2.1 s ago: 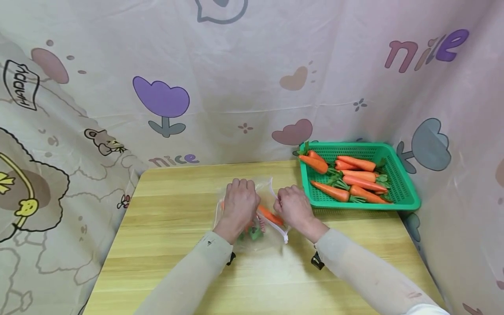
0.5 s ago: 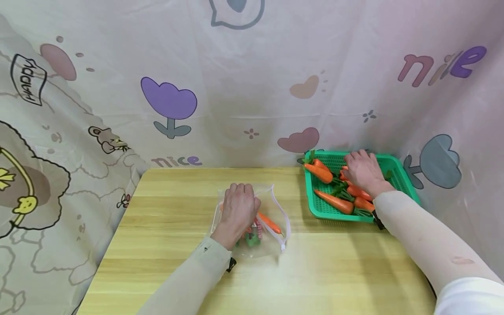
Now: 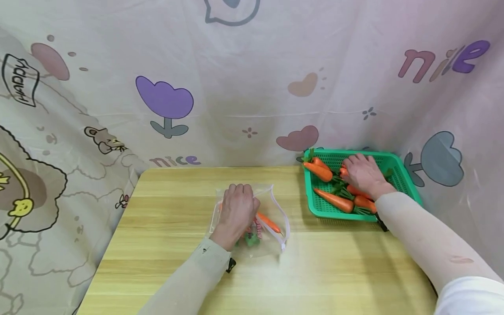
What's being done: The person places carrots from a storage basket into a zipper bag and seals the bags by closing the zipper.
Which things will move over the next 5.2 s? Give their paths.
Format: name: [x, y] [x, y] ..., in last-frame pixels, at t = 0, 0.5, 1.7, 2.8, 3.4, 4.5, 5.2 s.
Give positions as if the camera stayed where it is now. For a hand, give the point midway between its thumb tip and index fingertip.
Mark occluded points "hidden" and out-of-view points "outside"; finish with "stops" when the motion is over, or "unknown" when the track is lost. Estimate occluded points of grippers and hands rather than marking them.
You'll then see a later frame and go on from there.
carrot with broad green leaves: [355, 191] [355, 191] [363, 187] [363, 176] [308, 207] hidden [261, 211]
right hand: [342, 173] [369, 186] [370, 187] [369, 181] [314, 209] [257, 210] [303, 196]

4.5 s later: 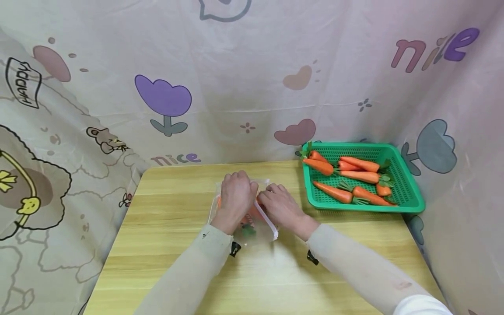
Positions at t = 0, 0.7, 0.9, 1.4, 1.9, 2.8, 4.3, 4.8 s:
carrot with thin green stems: [371, 197] [371, 197] [371, 197] [371, 197] [371, 197] [354, 188] [360, 179] [359, 178]
right hand: [256, 204] [301, 188] [312, 184] [340, 182] [355, 188] [356, 187] [365, 178] [371, 180]

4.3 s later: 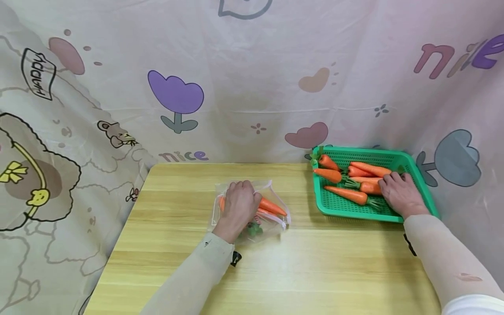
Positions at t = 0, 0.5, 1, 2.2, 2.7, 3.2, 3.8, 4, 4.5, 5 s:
clear zipper bag: [253, 212] [252, 211] [252, 211] [248, 211] [246, 212] [240, 213] [242, 209] [243, 209] [251, 210] [252, 209]
carrot with thin green stems: [376, 188] [375, 187] [382, 178] [313, 189] [279, 204] [267, 212] hidden hidden hidden hidden
right hand: [378, 186] [384, 188] [390, 183] [321, 187] [285, 202] [262, 211] [272, 209] [276, 213] [278, 203] [285, 202]

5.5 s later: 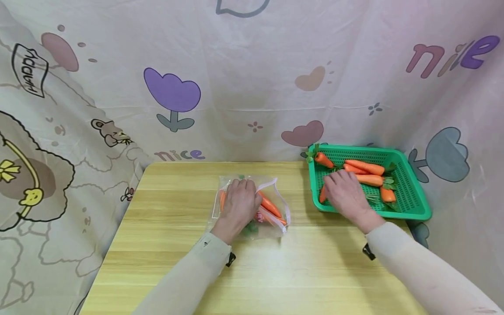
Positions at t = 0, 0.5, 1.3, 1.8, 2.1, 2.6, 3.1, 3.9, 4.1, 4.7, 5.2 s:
clear zipper bag: [251, 207] [251, 208] [252, 208] [252, 207] [252, 207] [250, 207] [248, 207] [245, 208] [245, 208] [242, 208] [240, 207]
long tapered carrot with green stems: [348, 194] [348, 194] [346, 192] [350, 190] [356, 187] [365, 180] [358, 157] [302, 186] [294, 197] [266, 197] [264, 202]
right hand: [324, 185] [355, 187] [354, 195] [359, 189] [368, 187] [385, 177] [374, 165] [319, 188] [310, 199] [276, 201] [263, 206]

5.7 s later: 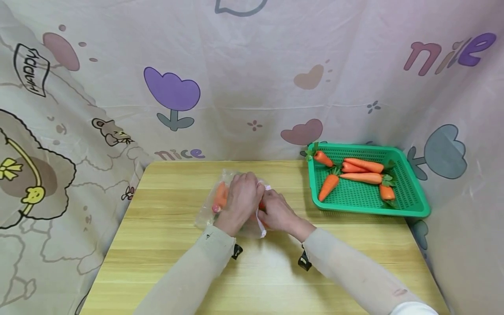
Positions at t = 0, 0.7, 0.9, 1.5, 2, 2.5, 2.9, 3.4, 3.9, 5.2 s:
clear zipper bag: [234, 205] [235, 204] [240, 206] [245, 203] [248, 203] stops
left hand: [252, 188] [246, 186] [248, 190] [251, 194] [248, 195] [247, 196] [248, 193] [247, 195] [247, 198] [247, 201]
right hand: [252, 205] [269, 210] [267, 201] [272, 199] [281, 200] [301, 185] [328, 177] [337, 177] [332, 180] [338, 182]

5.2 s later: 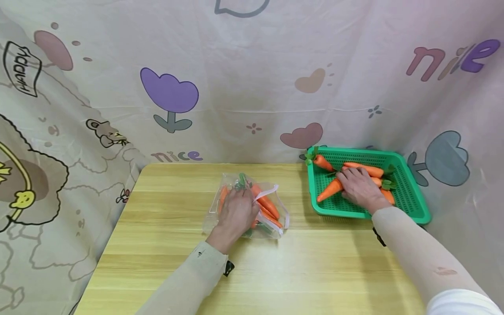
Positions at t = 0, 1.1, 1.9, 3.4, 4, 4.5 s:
clear zipper bag: [248, 207] [247, 207] [244, 207] [237, 205] [238, 204] [243, 203]
thick tapered carrot with green stems: [332, 189] [337, 168] [310, 186] hidden [262, 201] hidden
left hand: [246, 206] [245, 204] [245, 196] [251, 191] [245, 191] [246, 197]
right hand: [338, 186] [351, 174] [328, 190] [253, 204] [274, 208] [266, 194]

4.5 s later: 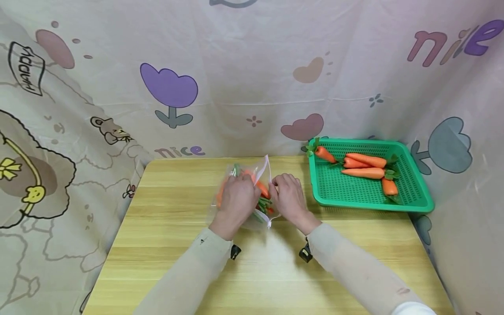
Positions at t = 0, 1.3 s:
right hand: [267, 187] [278, 194]

